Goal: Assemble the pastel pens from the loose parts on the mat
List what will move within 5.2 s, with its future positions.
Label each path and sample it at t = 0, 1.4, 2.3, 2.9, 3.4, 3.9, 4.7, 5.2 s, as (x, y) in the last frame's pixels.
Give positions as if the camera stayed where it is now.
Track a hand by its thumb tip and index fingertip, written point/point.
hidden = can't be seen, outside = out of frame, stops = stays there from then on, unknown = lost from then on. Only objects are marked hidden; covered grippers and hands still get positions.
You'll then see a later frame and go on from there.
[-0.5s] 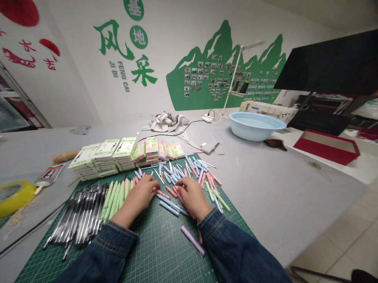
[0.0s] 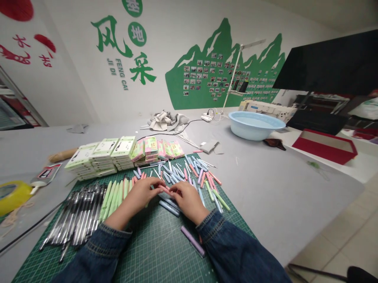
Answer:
green pen barrel: (210, 191) hidden (189, 187) (182, 192) (178, 201) (174, 213) (159, 232) (162, 222)
pink pen: (165, 189) hidden hidden hidden hidden hidden (135, 188) (135, 188)
left hand: (162, 188)/(166, 188) (153, 193)/(148, 196) (153, 192)/(149, 196) (152, 189)/(148, 193) (152, 180)/(153, 182) (162, 183)/(163, 185) (162, 187)/(172, 188) (157, 177)/(167, 170)
right hand: (171, 194)/(169, 192) (211, 182)/(207, 180) (192, 179)/(188, 180) (184, 183)/(183, 176) (176, 191)/(177, 186) (167, 205)/(166, 197) (156, 241)/(151, 232) (150, 256)/(149, 243)

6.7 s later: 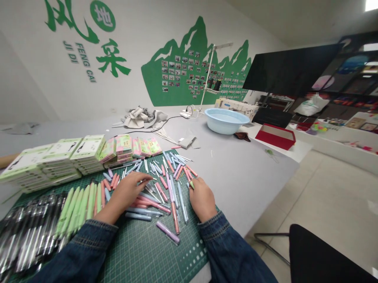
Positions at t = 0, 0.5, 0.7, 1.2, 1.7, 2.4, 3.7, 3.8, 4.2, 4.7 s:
green pen barrel: (191, 184) (187, 187) (190, 186) (199, 184) (193, 188) (152, 185) (188, 166) (188, 167) (186, 167) (196, 163)
left hand: (148, 181)/(152, 180) (114, 169)/(121, 166) (108, 171)/(115, 168) (111, 180)/(112, 181) (117, 180)/(118, 180) (135, 182)/(137, 183) (147, 183)/(150, 183) (143, 181)/(146, 182) (152, 170)/(154, 172) (152, 173)/(155, 172)
right hand: (195, 187)/(190, 187) (189, 190)/(186, 191) (192, 190)/(188, 189) (199, 186)/(195, 187) (198, 192)/(194, 193) (158, 187)/(157, 182) (177, 164)/(178, 163) (177, 164)/(177, 163) (175, 164)/(175, 163) (184, 161)/(185, 159)

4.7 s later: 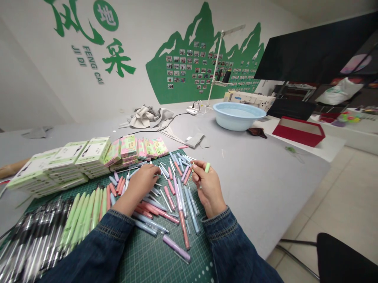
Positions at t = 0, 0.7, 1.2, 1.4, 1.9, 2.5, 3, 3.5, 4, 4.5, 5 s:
green pen barrel: (207, 168) (209, 168) (185, 177) (183, 178) (177, 182) (176, 183) (173, 184) (170, 186) (154, 192) (157, 191) (159, 187)
left hand: (158, 177)/(161, 176) (191, 184)/(191, 187) (160, 170)/(159, 164) (163, 173)/(162, 169) (159, 184)/(158, 181) (156, 186)/(156, 184) (156, 187)/(154, 183) (153, 187)/(155, 174) (147, 182)/(146, 175) (153, 190)/(158, 185) (125, 187)/(126, 187)
right hand: (192, 165)/(194, 163) (195, 164)/(198, 162) (168, 182)/(173, 177) (166, 183)/(172, 178) (163, 185)/(165, 182) (162, 183)/(164, 187) (157, 186)/(161, 188) (158, 191)/(159, 190) (148, 197)/(145, 201) (150, 193)/(148, 199) (154, 192)/(147, 192)

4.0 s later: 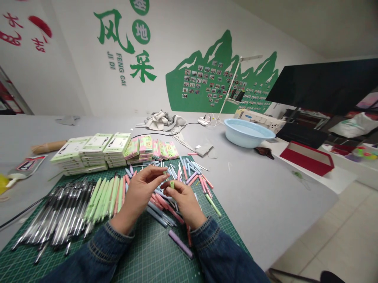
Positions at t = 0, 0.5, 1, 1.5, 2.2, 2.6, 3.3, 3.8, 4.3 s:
green pen barrel: (172, 186) (174, 186) (176, 183) (188, 177) (189, 176) (189, 176) (189, 176) (188, 177) (176, 181)
left hand: (168, 176)/(167, 171) (171, 184)/(175, 181) (143, 178)/(143, 179) (137, 179)/(137, 180) (148, 175)/(147, 177) (155, 168)/(155, 168) (162, 169)/(159, 167) (164, 172)/(161, 176) (168, 165)/(169, 166)
right hand: (167, 188)/(164, 192) (168, 186)/(166, 191) (171, 186)/(165, 185) (184, 176)/(179, 176) (185, 176)/(180, 177) (184, 176)/(181, 176) (184, 175)/(181, 176) (183, 176)/(179, 177) (172, 184)/(167, 182)

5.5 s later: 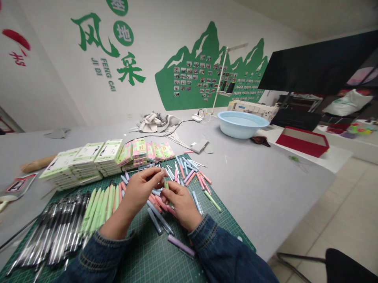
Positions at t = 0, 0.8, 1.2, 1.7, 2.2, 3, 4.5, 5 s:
green pen barrel: (167, 186) (178, 179) (179, 185) (177, 184) (171, 183) (170, 193) (168, 194) (176, 187)
thin pen refill: (162, 174) (141, 193) hidden hidden hidden hidden hidden hidden
white pen refill: hidden hidden hidden (161, 160) (156, 168) (160, 171) (165, 181) (173, 173)
left hand: (165, 174)/(166, 176) (144, 185)/(142, 189) (159, 170)/(157, 170) (162, 166)/(161, 170) (161, 170)/(161, 171) (161, 168)/(162, 168) (165, 174)/(168, 175) (141, 175)/(142, 175)
right hand: (162, 190)/(161, 195) (175, 180)/(171, 180) (175, 178)/(171, 177) (175, 177)/(172, 175) (169, 187)/(167, 183) (167, 187)/(166, 180) (165, 189)/(166, 183) (173, 182)/(173, 174)

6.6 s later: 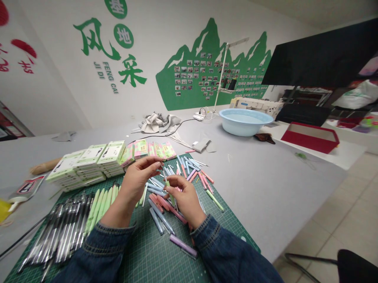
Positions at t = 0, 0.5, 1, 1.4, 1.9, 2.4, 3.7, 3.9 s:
green pen tip section: (139, 198) (139, 198) (139, 198) (140, 186) (142, 169) (147, 162) (159, 172) (158, 173)
left hand: (160, 164)/(161, 160) (142, 165)/(143, 164) (132, 189)/(130, 190) (138, 194)/(137, 190) (145, 167)/(146, 169) (147, 160)/(147, 157) (161, 174)/(162, 171) (159, 174)/(161, 172)

